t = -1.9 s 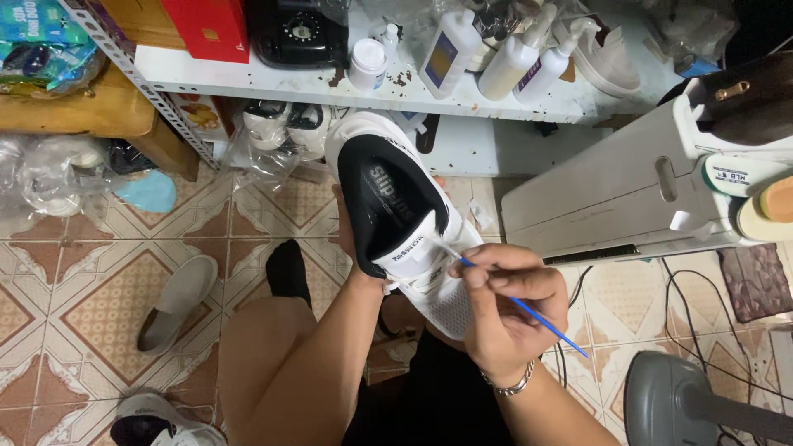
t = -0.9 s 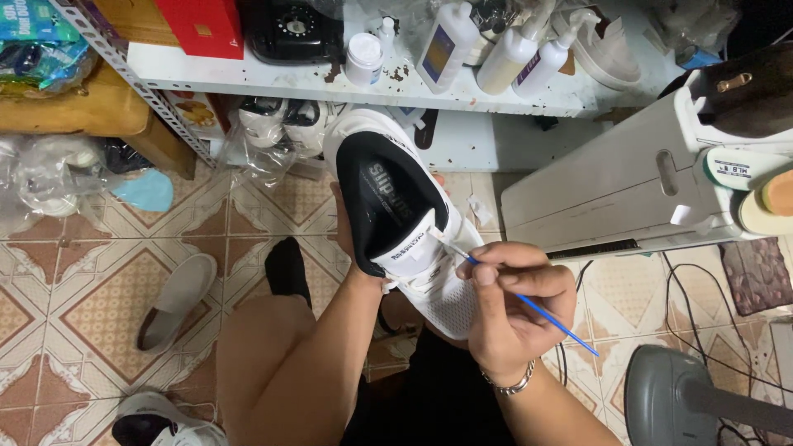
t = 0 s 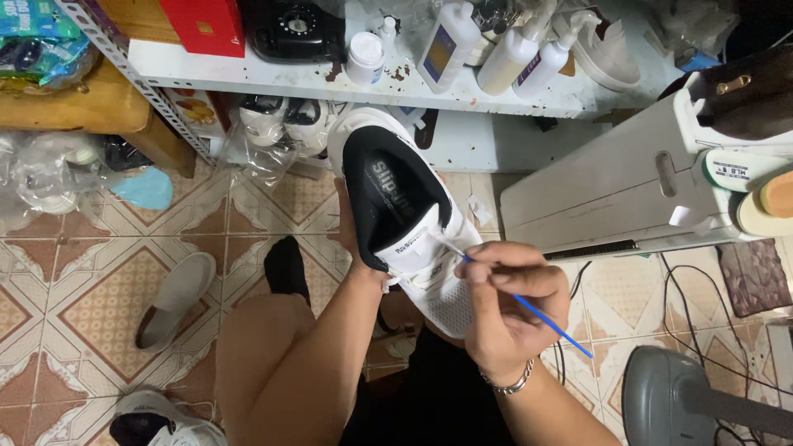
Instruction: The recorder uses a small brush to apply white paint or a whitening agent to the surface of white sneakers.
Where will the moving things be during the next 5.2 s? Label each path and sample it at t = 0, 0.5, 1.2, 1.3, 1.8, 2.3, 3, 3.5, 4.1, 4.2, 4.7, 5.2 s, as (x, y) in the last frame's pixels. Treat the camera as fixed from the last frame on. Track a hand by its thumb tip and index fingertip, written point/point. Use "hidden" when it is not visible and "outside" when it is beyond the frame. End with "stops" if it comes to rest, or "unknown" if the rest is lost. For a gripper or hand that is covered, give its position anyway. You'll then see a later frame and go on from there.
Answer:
small blue paintbrush: (513, 295) (503, 301) (515, 293) (510, 290) (524, 278) (523, 289) (517, 296) (513, 297) (523, 283) (521, 284) (517, 297) (517, 294)
right hand: (478, 268)/(506, 280) (465, 276)/(493, 286) (482, 266)/(509, 280) (471, 269)/(497, 277) (486, 254)/(514, 263) (489, 266)/(515, 276) (474, 271)/(501, 279) (472, 272)/(498, 283) (486, 257)/(514, 268) (492, 259)/(517, 272) (477, 268)/(505, 281) (478, 266)/(502, 278)

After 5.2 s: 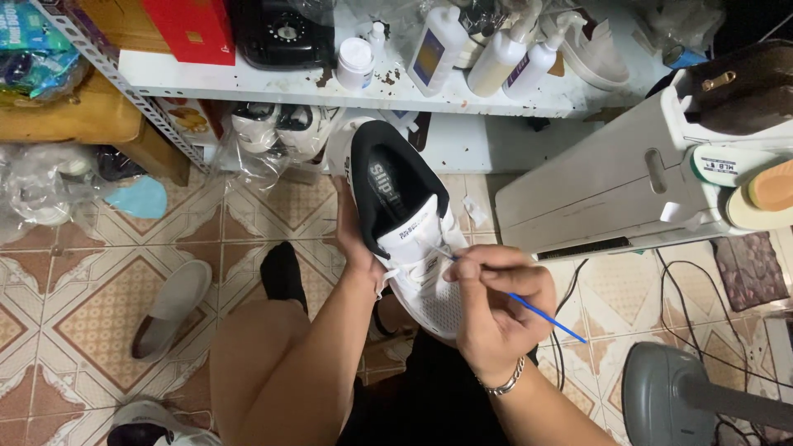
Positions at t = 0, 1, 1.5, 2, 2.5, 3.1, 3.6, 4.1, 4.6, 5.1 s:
white sneaker with black lining: (404, 223) (344, 200) (402, 220) (397, 224) stops
small blue paintbrush: (507, 292) (683, 288) (510, 266) (486, 245) (485, 256) (483, 261) (484, 261) (485, 265) (480, 278) (479, 292)
left hand: (336, 182)/(379, 163) (288, 156)/(333, 140) (341, 171)/(385, 164) (334, 176)/(380, 168) (338, 175)/(384, 169) (340, 176)/(381, 170) (340, 178)/(382, 167) stops
right hand: (468, 266)/(492, 277) (689, 265)/(684, 270) (485, 249)/(512, 257) (459, 226)/(486, 236) (453, 231)/(482, 245) (450, 238)/(479, 253) (447, 240)/(476, 255) (449, 245)/(477, 259) (458, 253)/(483, 270) (448, 268)/(478, 285)

